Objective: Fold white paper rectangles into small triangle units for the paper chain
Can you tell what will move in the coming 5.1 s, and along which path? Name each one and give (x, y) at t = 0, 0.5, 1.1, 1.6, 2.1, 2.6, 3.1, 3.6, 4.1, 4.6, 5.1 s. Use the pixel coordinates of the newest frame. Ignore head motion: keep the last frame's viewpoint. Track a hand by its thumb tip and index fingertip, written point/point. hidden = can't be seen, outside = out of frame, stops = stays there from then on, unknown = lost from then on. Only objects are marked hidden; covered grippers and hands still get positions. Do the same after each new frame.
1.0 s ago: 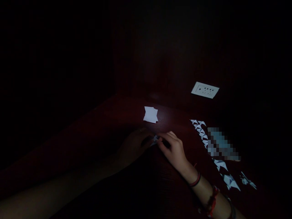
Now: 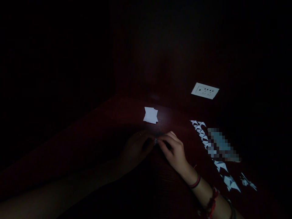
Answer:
small folded white paper: (156, 141) (156, 141) (156, 140) (155, 141) (156, 142) (157, 144) (157, 145) (154, 144) (152, 149) stops
left hand: (153, 141)/(155, 140) (152, 141)/(154, 138) (152, 140)/(156, 140) (152, 139)/(154, 138) (152, 140)/(154, 141) (154, 142)/(156, 143) (153, 139)/(156, 142) (151, 136)/(153, 135) (151, 148)/(153, 132) (147, 148)/(153, 145) (145, 152)/(151, 150)
right hand: (161, 141)/(157, 142) (161, 141)/(157, 142) (160, 140)/(157, 137) (161, 140)/(159, 143) (159, 142)/(156, 141) (161, 139)/(159, 139) (163, 136)/(163, 143) (159, 142)/(158, 144) (158, 147)/(153, 143) (157, 150)/(151, 148) (159, 153)/(153, 153)

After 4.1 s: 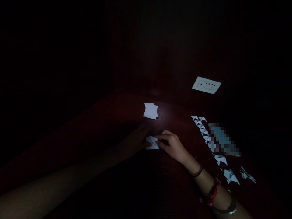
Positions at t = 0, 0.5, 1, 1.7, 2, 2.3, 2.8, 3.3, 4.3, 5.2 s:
left hand: (151, 142)/(153, 127) (147, 143)/(153, 140) (145, 147)/(151, 145) (139, 148)/(151, 146) (139, 146)/(151, 145) (136, 144)/(153, 144) (138, 142)/(153, 143) (137, 142)/(153, 143) (142, 145)/(154, 142) (152, 156)/(156, 149)
right hand: (158, 142)/(153, 138) (157, 144)/(151, 142) (159, 147)/(153, 147) (159, 148)/(152, 148) (160, 146)/(152, 145) (161, 150)/(154, 146) (161, 149)/(155, 146) (161, 148)/(155, 146) (158, 142)/(154, 137) (160, 143)/(154, 138)

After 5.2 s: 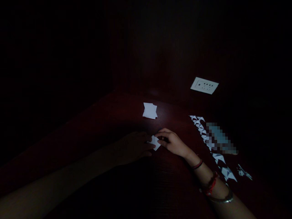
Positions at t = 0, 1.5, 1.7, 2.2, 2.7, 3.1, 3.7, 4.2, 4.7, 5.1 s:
left hand: (152, 154)/(155, 148) (146, 152)/(154, 145) (148, 152)/(155, 146) (146, 152)/(154, 145) (146, 152)/(153, 146) (146, 150)/(154, 145) (144, 150)/(153, 146) (145, 150)/(154, 145) (143, 149)/(154, 144) (142, 150)/(153, 145)
right hand: (159, 141)/(154, 137) (159, 148)/(156, 149) (159, 148)/(156, 148) (158, 145)/(154, 145) (160, 146)/(155, 149) (162, 147)/(154, 150) (162, 148)/(154, 151) (160, 146)/(155, 148) (161, 148)/(153, 149) (162, 149)/(153, 150)

